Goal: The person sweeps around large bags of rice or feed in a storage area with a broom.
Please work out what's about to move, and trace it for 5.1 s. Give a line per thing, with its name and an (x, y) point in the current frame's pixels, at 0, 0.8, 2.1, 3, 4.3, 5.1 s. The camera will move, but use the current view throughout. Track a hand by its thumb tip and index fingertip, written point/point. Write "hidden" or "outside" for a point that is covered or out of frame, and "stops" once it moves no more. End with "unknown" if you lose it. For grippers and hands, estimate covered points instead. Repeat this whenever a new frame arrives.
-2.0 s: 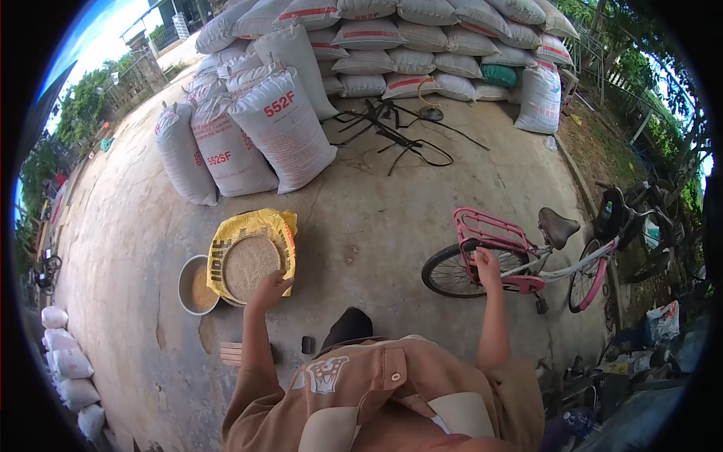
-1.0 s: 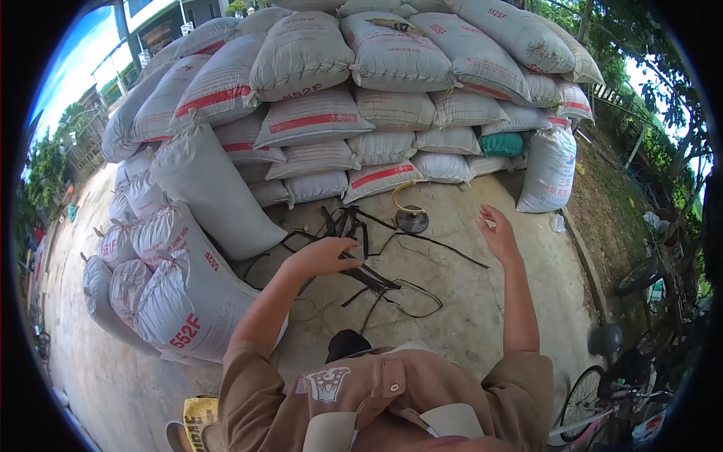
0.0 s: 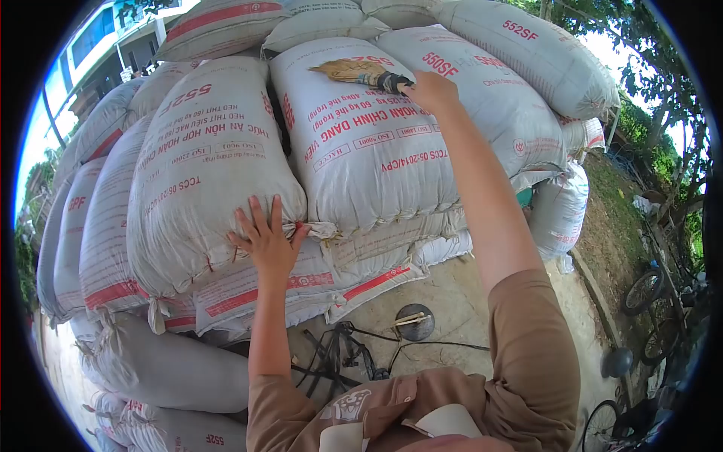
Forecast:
short straw hand broom: (373, 76) (464, 276) (447, 330) outside outside outside
left hand: (307, 227)/(276, 198) (307, 230)/(281, 201) (389, 224)/(366, 198) outside outside outside
right hand: (408, 88)/(418, 83) (468, 312)/(479, 310) (457, 341)/(460, 334) outside outside outside

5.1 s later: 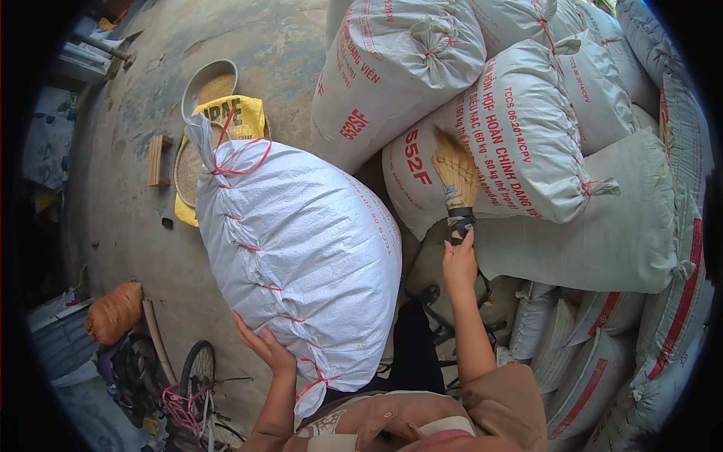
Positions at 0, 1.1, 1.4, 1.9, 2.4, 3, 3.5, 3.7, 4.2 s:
short straw hand broom: (458, 190) (434, 121) (406, 195) (416, 226) (404, 262) (398, 253) (530, 262) (483, 251) (551, 252)
right hand: (450, 239)/(476, 227) (432, 187)/(460, 162) (422, 234)/(434, 210) (425, 243)/(434, 226) (413, 291)/(419, 281) (411, 297)/(419, 285) (497, 307)/(497, 301) (465, 289)/(466, 290) (504, 310)/(510, 303)

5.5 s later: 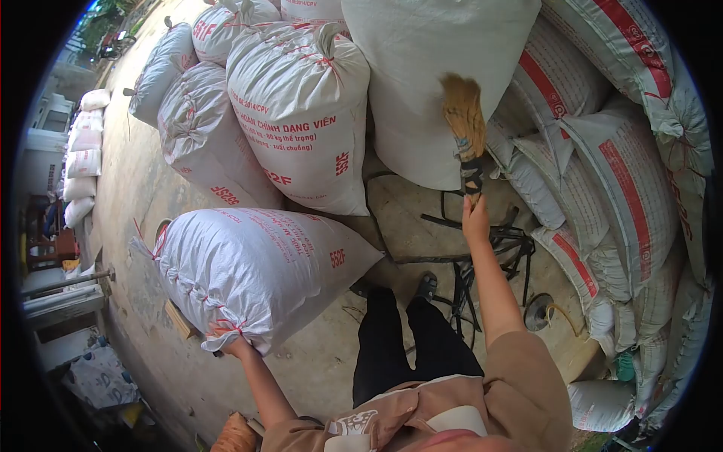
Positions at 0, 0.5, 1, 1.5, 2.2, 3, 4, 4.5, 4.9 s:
short straw hand broom: (468, 141) (490, 189) (474, 187) (482, 211) (512, 167) (600, 214) (494, 233) (600, 195) (454, 280)
white 552F feed sack with red stitching: (258, 273) (281, 269) (295, 258) (296, 269) (294, 272) (293, 281) (302, 277) (297, 278) (288, 275)
left hand: (209, 325)/(210, 325) (221, 307)/(207, 315) (221, 292)/(207, 305) (222, 305)/(208, 313) (224, 310)/(211, 320) (221, 314)/(208, 327) (223, 313)/(210, 325) (217, 311)/(205, 324) (215, 311)/(203, 323)
right hand: (467, 198)/(477, 194) (506, 240)/(509, 237) (483, 236)/(493, 231) (496, 245)/(500, 241) (497, 224)/(501, 218) (579, 262)/(563, 245) (497, 252)/(484, 260) (591, 249)/(567, 245) (458, 282)/(452, 297)

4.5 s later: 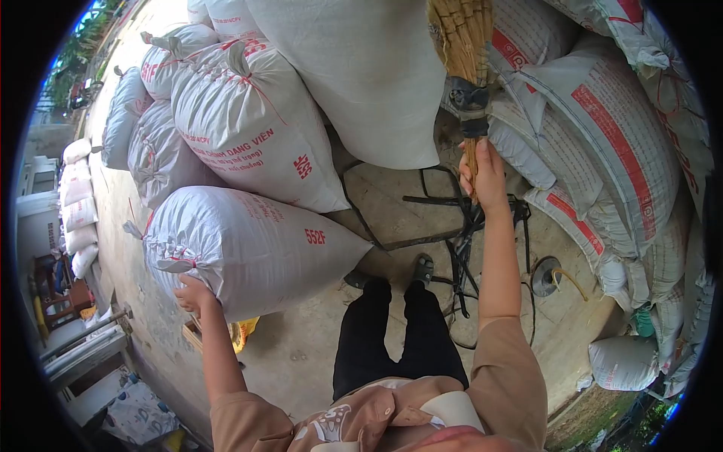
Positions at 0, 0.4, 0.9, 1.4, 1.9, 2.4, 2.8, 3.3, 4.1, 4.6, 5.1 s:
short straw hand broom: (467, 79) (407, 242) (282, 108) (415, 211) (272, 186) (264, 228) (164, 171) (204, 148) (255, 220) (303, 198) (147, 209)
white 552F feed sack with red stitching: (246, 249) (241, 247) (226, 252) (218, 250) (214, 264) (214, 280) (212, 275) (227, 282) (238, 292) (222, 277) (214, 245)
left hand: (180, 275)/(175, 291) (179, 275)/(174, 291) (177, 277)/(169, 293) (177, 280)/(168, 297) (188, 306)/(175, 316) (189, 328)/(178, 335) (183, 320)/(173, 327) (194, 326)/(190, 332) (207, 341)/(203, 345) (194, 321)/(186, 326) (188, 279)/(173, 288)
right hand: (484, 139)/(461, 149) (411, 243)/(408, 260) (347, 175)/(370, 153) (427, 229)/(431, 220) (323, 228)/(343, 228) (283, 242)/(304, 243) (185, 196)/(199, 199) (220, 181)/(224, 187) (281, 202)/(295, 212) (336, 191)/(352, 197) (175, 244)/(187, 253)

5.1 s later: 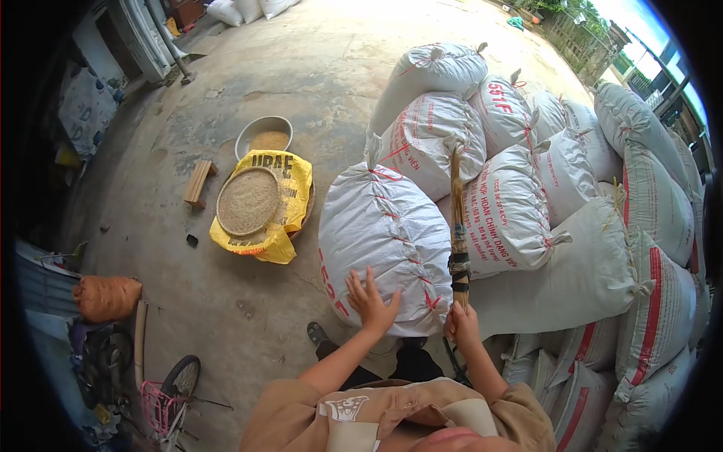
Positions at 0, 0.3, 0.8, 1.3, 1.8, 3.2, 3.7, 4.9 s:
short straw hand broom: (459, 232) (427, 221) (432, 208) (456, 224) (452, 234) (443, 154) (419, 117) (475, 132)
white 552F feed sack with red stitching: (384, 251) (398, 245) stops
white 552SF feed sack with tied top: (432, 141) (432, 141) (432, 141) (435, 144) (433, 150) (370, 136) (358, 140) (382, 132)
left hand: (396, 291)/(369, 270) (296, 323)/(302, 316) (302, 187)/(305, 183) (452, 141)/(445, 128) (436, 147)/(430, 150) (329, 130)/(319, 130) (325, 135)/(317, 135) (362, 148)/(350, 150)
right hand: (457, 301)/(451, 311) (410, 278)/(411, 286) (401, 260)/(406, 266) (412, 262)/(416, 266) (405, 268)/(411, 272) (436, 165)/(435, 178) (423, 152)/(426, 160) (458, 152)/(457, 162)

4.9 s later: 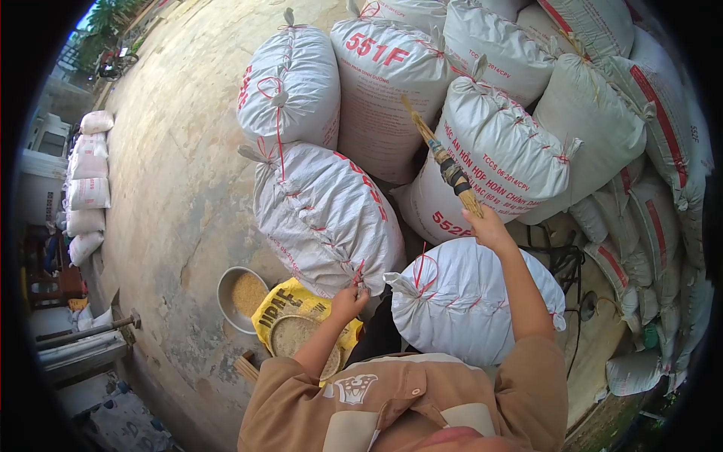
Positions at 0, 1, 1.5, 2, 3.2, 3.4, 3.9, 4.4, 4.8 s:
short straw hand broom: (443, 158) (440, 199) (455, 232) (462, 242) (461, 181) (461, 170) (342, 260) (331, 283) (229, 224)
white 552SF feed sack with tied top: (328, 218) (340, 203) (339, 206) (354, 202) (382, 181) stops
left hand: (367, 291)/(357, 299) (385, 291)/(374, 298) (358, 268)/(331, 232) (377, 259)/(355, 222) (401, 290)/(399, 264) (405, 294)/(404, 269) (345, 290)/(361, 291) (342, 315)/(345, 313) (246, 256)/(252, 253)
right hand: (461, 213)/(467, 219) (457, 257)/(469, 257) (462, 297)/(473, 299) (461, 311)/(472, 309) (461, 245)/(469, 252) (456, 244)/(465, 250) (375, 303)/(389, 285) (382, 330)/(381, 311) (373, 195)/(375, 183)

